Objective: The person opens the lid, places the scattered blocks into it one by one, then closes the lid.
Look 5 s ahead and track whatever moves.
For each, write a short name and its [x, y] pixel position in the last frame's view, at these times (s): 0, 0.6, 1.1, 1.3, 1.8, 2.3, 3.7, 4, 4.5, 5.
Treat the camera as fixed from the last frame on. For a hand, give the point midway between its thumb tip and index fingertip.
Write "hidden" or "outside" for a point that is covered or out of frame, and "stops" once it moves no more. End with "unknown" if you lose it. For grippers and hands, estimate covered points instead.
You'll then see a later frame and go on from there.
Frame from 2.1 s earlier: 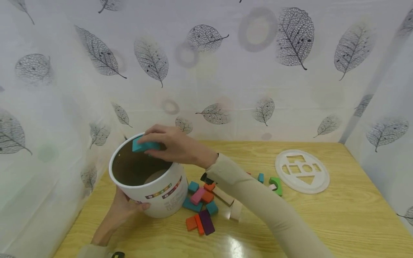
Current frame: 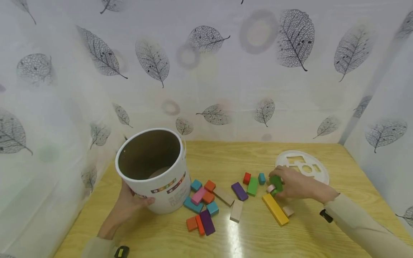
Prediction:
green arch block: [276, 183] [262, 165] [255, 148] [248, 145] [222, 139] [183, 136] [167, 166] stops
right hand: [272, 187] [262, 168] [257, 151] [250, 148] [223, 142] [183, 139] [156, 142] [181, 131] [237, 160] [260, 178]

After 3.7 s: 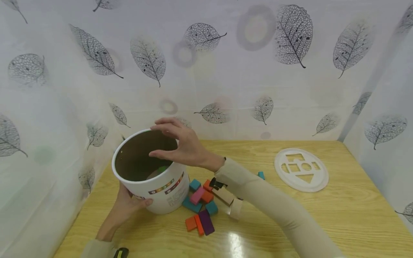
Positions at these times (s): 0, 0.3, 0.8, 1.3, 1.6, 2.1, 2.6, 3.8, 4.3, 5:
small teal block: [261, 175] [261, 175] [261, 175] [262, 176] [263, 177] [267, 178] [259, 165] [215, 137] [180, 137] [152, 142]
right hand: [152, 142] [177, 131] [235, 159] [259, 177] [265, 181] [265, 182] [257, 170] [215, 140] [179, 141] [150, 147]

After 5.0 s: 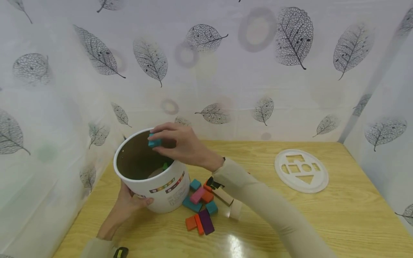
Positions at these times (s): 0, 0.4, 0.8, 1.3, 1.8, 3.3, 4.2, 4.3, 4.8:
long yellow block: [275, 209] [275, 209] [275, 209] [275, 209] [275, 209] [264, 191] [266, 167] [267, 163] [260, 154]
right hand: [152, 146] [147, 148] [146, 149] [175, 141] [248, 178] [264, 193] [265, 163] [267, 158] [261, 149]

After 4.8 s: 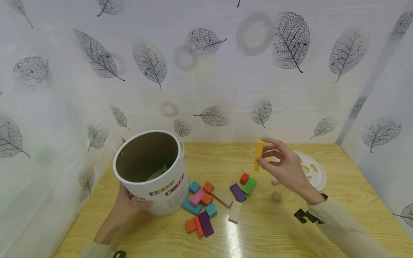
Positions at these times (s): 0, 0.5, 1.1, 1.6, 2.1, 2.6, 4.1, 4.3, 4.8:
long yellow block: [259, 156] [231, 148] [192, 138] [167, 138] [154, 144] [157, 160] [154, 176] stops
small red block: [245, 178] [245, 178] [245, 178] [245, 178] [245, 178] [245, 178] [244, 177] [245, 175] [247, 169]
right hand: [260, 151] [232, 144] [194, 133] [166, 134] [151, 140] [151, 139] [241, 182] [244, 180] [243, 170]

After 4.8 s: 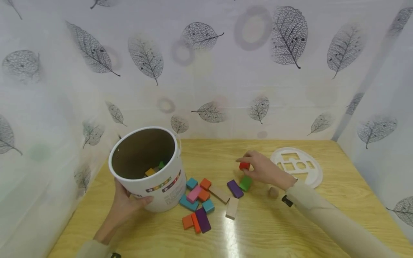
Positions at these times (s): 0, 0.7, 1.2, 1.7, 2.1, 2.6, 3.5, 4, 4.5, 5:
small red block: [245, 166] [233, 149] [196, 140] [163, 142] [153, 147] [153, 149] hidden hidden hidden hidden
green rectangular block: [245, 183] [245, 183] [245, 183] [245, 183] [245, 183] [245, 183] [245, 183] [246, 180] [246, 179] [241, 167]
right hand: [240, 167] [230, 154] [194, 146] [158, 146] [149, 151] [148, 153] [236, 170] [245, 184] [244, 183] [237, 169]

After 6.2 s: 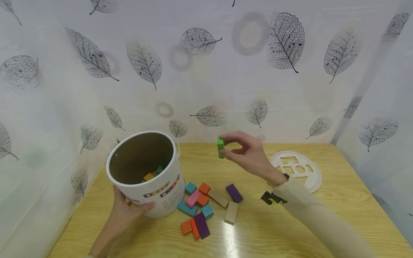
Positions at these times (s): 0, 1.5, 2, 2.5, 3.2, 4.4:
green rectangular block: [221, 148] [150, 147] [152, 148] [154, 174] stops
small pale pink block: [273, 181] [273, 181] [273, 181] [273, 181] [273, 181] [257, 179]
right hand: [222, 147] [145, 150] [146, 151] [180, 143] [260, 175] [252, 181]

